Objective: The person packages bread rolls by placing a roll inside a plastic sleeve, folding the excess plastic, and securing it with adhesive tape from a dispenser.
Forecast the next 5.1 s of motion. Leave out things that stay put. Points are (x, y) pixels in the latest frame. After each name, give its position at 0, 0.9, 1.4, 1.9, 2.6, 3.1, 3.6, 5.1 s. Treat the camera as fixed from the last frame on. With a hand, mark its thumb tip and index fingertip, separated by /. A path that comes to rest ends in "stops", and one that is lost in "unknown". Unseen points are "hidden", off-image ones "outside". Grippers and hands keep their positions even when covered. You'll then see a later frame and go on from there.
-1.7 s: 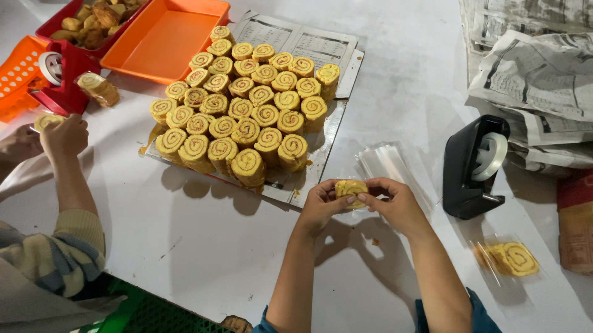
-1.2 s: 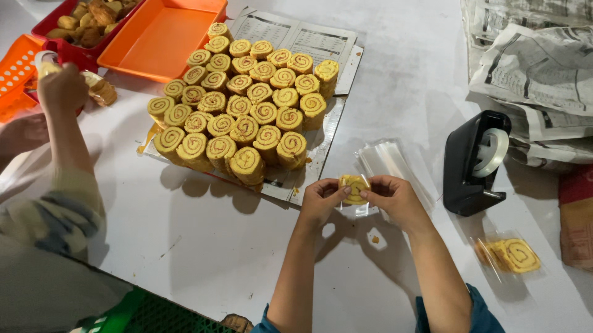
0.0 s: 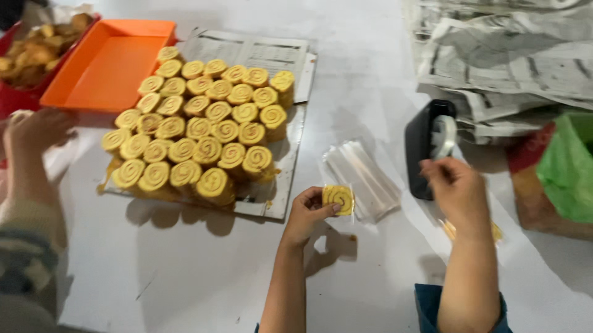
yellow roll slice in clear sleeve: (338, 200) (338, 198) (334, 196) (333, 196) (331, 189) (327, 187) (332, 183) (471, 237)
left hand: (342, 207)/(333, 193) (342, 205)/(334, 196) (338, 204)/(330, 193) (338, 203)/(329, 193) (338, 199)/(329, 188) (334, 198)/(327, 186) (337, 197)/(327, 184) (425, 256)/(427, 248)
right hand: (420, 169)/(420, 173) (448, 171)/(452, 175) (448, 185)/(453, 187) (451, 191)/(456, 190) (341, 197)/(338, 165) (334, 193)/(331, 154) (333, 190)/(343, 181) (462, 241)/(472, 232)

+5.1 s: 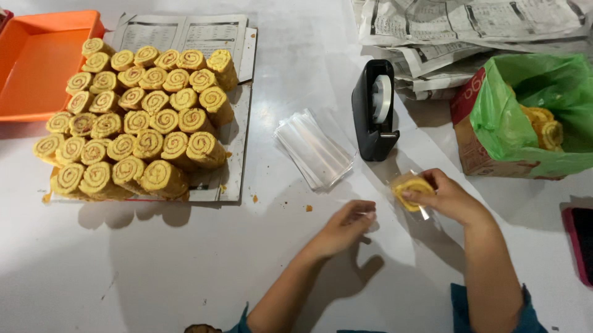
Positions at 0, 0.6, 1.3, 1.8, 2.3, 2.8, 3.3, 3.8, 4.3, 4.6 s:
yellow roll slice in clear sleeve: (413, 190) (361, 194) (243, 245) outside outside hidden hidden hidden hidden hidden
stack of wrapped yellow roll slices: (409, 195) (350, 197) (230, 258) outside outside hidden hidden hidden (223, 326) (226, 322)
left hand: (369, 214)/(373, 206) (351, 192)/(335, 177) (237, 256)/(232, 235) outside outside (236, 288)/(233, 271) (247, 298)/(250, 291) (239, 320)/(238, 303) (230, 317)/(228, 306) (224, 311)/(227, 300)
right hand: (404, 195)/(416, 185) (353, 189)/(349, 188) (242, 243)/(243, 233) outside outside outside (287, 317)/(281, 311) (280, 321)/(275, 314) outside outside

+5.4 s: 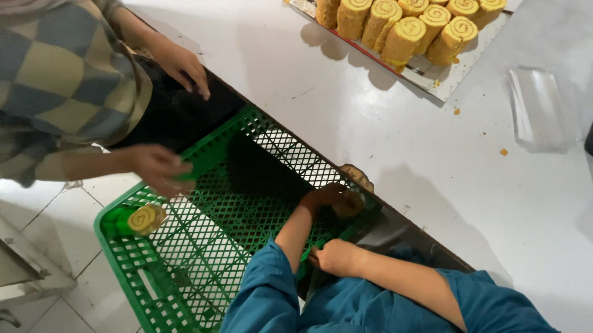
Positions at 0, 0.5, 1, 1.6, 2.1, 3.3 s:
left hand: (354, 208)/(350, 198) (359, 206)/(350, 201) (342, 194)/(333, 181) (320, 182)/(316, 186) (476, 111)/(474, 101) (520, 80)/(524, 84)
right hand: (310, 262)/(317, 255) (320, 259)/(319, 260) (344, 262)/(333, 243) (499, 234)/(478, 218) (563, 124)/(560, 112) outside

